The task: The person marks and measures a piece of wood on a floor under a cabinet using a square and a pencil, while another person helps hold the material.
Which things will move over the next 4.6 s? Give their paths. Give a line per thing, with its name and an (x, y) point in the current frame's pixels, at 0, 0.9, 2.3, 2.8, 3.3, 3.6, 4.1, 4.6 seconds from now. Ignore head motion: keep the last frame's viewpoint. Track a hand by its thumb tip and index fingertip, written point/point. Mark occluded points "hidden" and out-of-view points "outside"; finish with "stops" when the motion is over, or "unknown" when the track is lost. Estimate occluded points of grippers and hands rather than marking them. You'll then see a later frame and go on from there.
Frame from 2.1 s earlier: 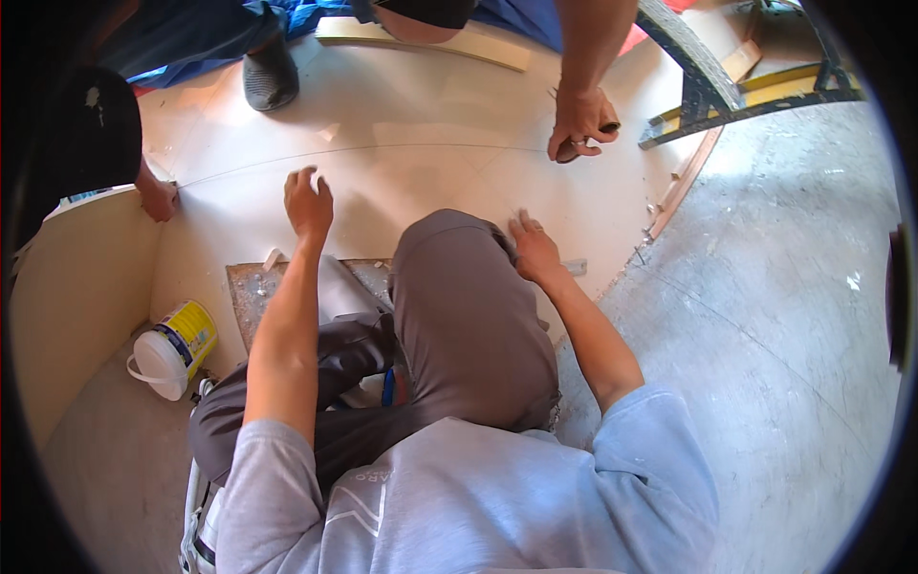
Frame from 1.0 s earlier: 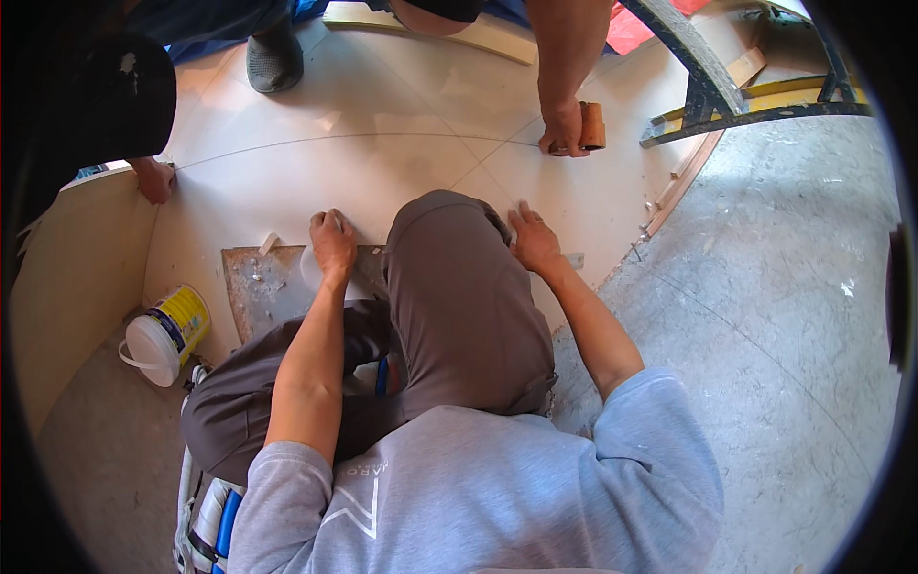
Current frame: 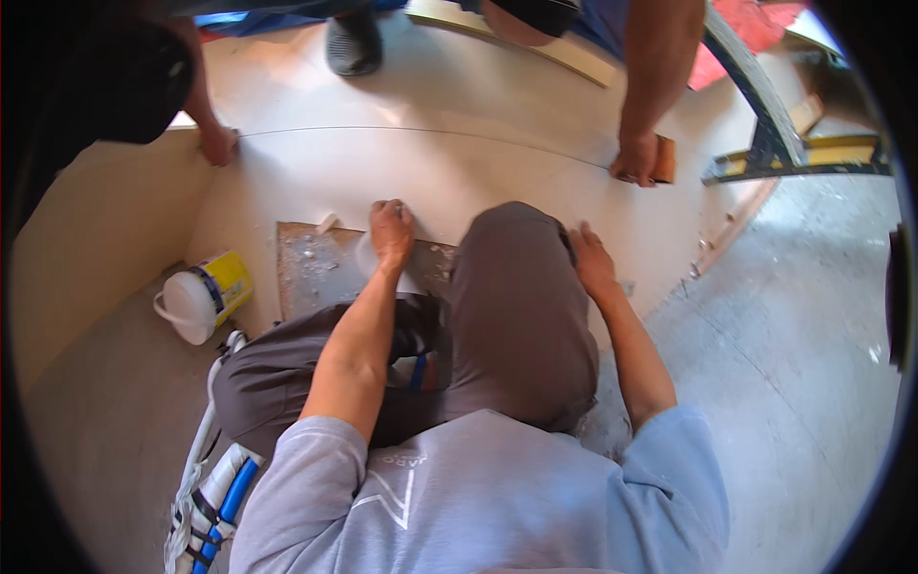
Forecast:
left hand: (403, 209)/(399, 203) (409, 131)/(411, 117) (406, 131)/(407, 128) (405, 130)/(407, 131) (412, 130)/(413, 127) (399, 133)/(403, 120) (387, 135)/(390, 120) (393, 138)/(399, 117)
right hand: (568, 263)/(574, 230) (571, 263)/(575, 230) (569, 263)/(573, 230) (567, 261)/(573, 230) (566, 267)/(575, 231) (562, 267)/(572, 231) (598, 267)/(605, 266) (598, 306)/(606, 304)

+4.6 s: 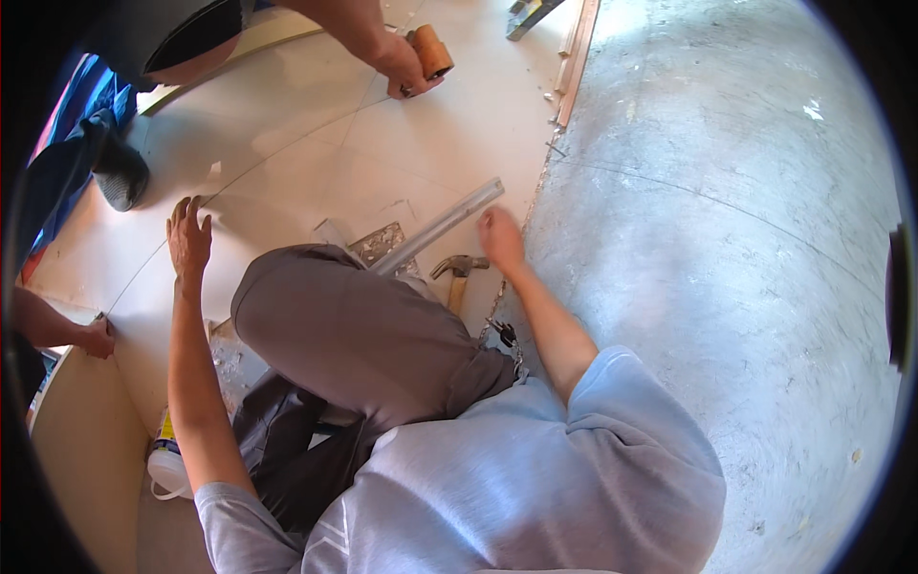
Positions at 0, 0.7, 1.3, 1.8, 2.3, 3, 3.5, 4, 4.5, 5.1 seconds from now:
small white piece: hidden (542, 99) (402, 171) (402, 15) (476, 30) (229, 206) (226, 198) (226, 182) stops
left hand: (204, 216)/(196, 195) (201, 231)/(191, 211) (213, 206)/(210, 196) (202, 283)/(195, 272) (197, 282)/(191, 275) (223, 222)/(210, 211) (214, 213)/(205, 201) (241, 214)/(231, 209) stops
right hand: (481, 222)/(488, 215) (534, 113)/(536, 101) (394, 177)/(400, 176) (401, 24)/(404, 14) (474, 28)/(477, 31) (230, 206)/(237, 201) (231, 197)/(234, 193) (228, 179)/(231, 174) stops

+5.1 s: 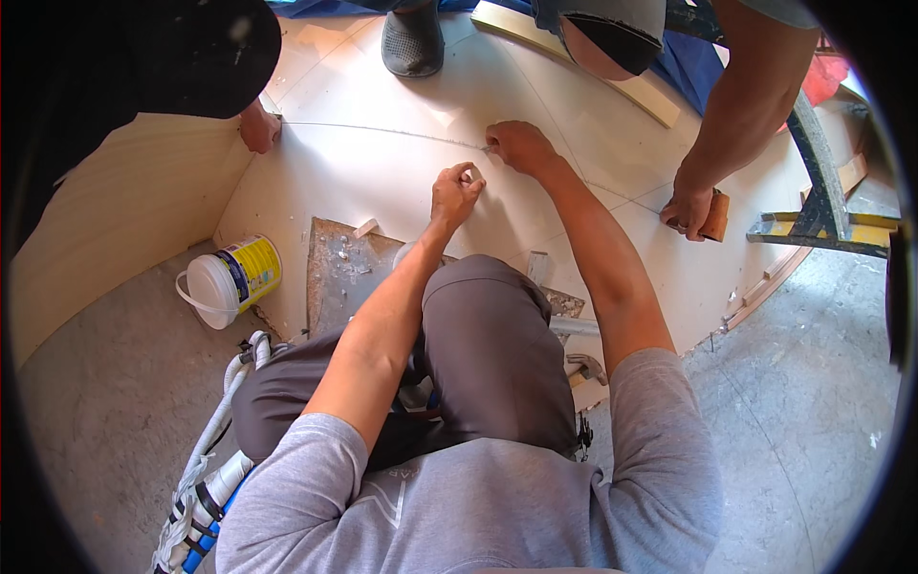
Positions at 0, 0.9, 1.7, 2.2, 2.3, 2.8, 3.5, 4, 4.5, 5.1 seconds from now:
small white piece: (486, 148) (485, 149) (531, 235) (539, 237) (558, 242) (591, 265) stops
left hand: (482, 184)/(473, 167) (473, 147)/(476, 145) (474, 143)/(475, 143) (414, 178)/(414, 147) (389, 213)/(393, 178) (379, 330)/(370, 269) (398, 331)/(388, 284) (424, 338)/(418, 295) (417, 347)/(421, 290) (412, 347)/(420, 287)
right hand: (495, 147)/(497, 146) (494, 145)/(496, 144) (537, 239)/(543, 238) (544, 241)/(550, 239) (562, 251)/(569, 248) (594, 270)/(595, 264) (607, 269)/(605, 266) stops

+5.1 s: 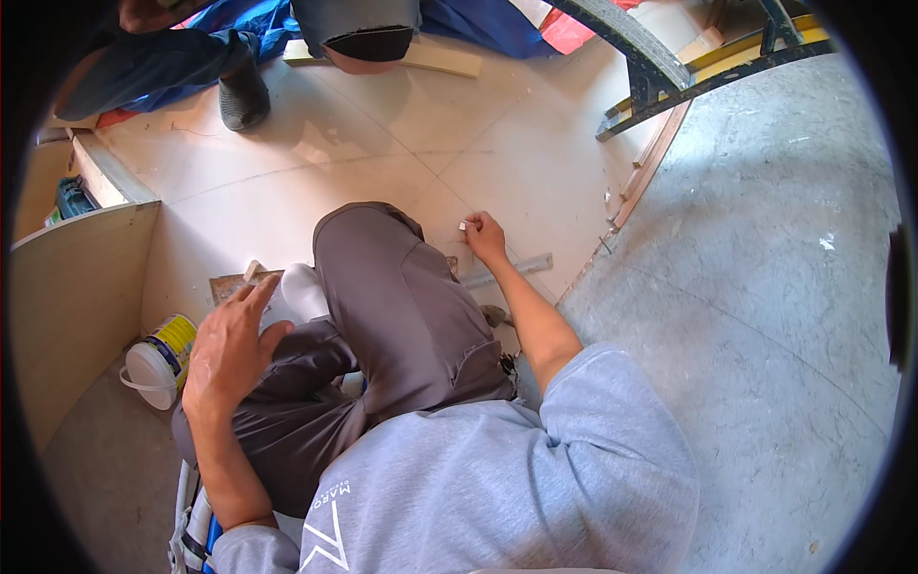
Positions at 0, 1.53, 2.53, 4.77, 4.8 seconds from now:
right hand: (468, 224)/(468, 221) (493, 180)/(496, 154) (479, 213)/(484, 203) (498, 179)/(499, 155) (497, 177)/(498, 154)

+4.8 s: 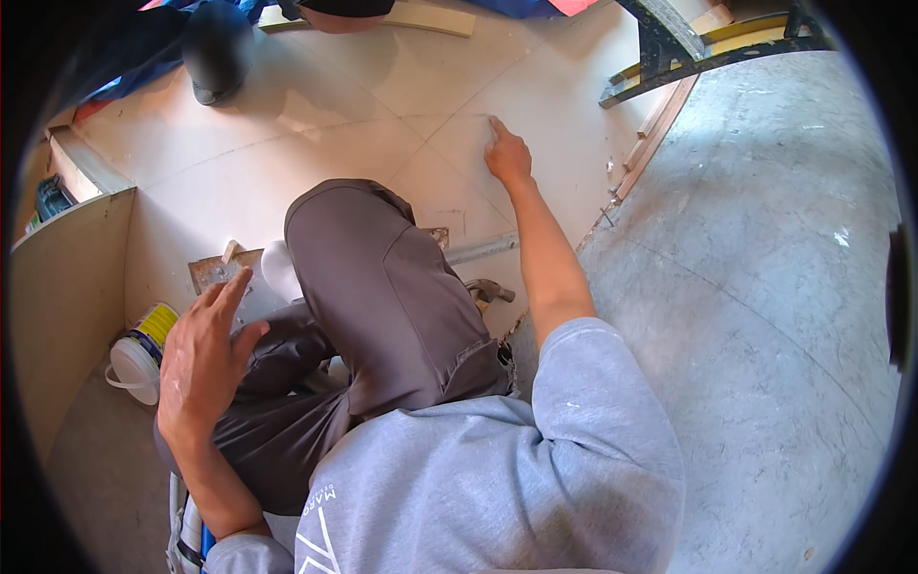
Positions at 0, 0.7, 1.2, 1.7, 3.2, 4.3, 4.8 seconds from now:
left hand: (253, 332)/(243, 273) (273, 321)/(253, 276) (277, 312)/(257, 281) (259, 326)/(245, 270) (257, 330)/(241, 274) stops
right hand: (493, 142)/(494, 117) (447, 206)/(457, 208) (450, 199)/(456, 202) (442, 218)/(451, 207) stops

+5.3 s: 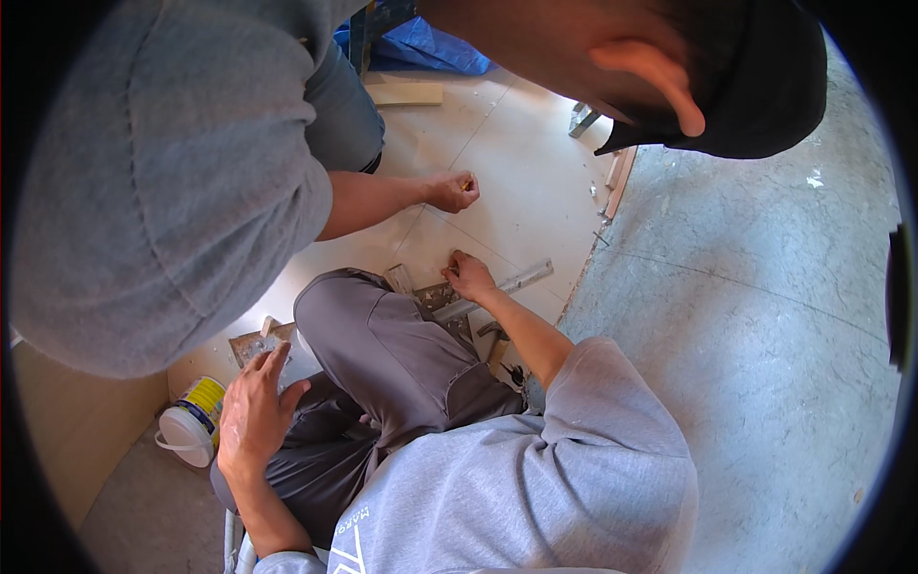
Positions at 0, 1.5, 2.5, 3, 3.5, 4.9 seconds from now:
right hand: (445, 271)/(455, 265) (445, 270)/(456, 265) (447, 271)/(457, 266) (448, 270)/(456, 268) (448, 270)/(456, 271) (437, 280)/(436, 269)

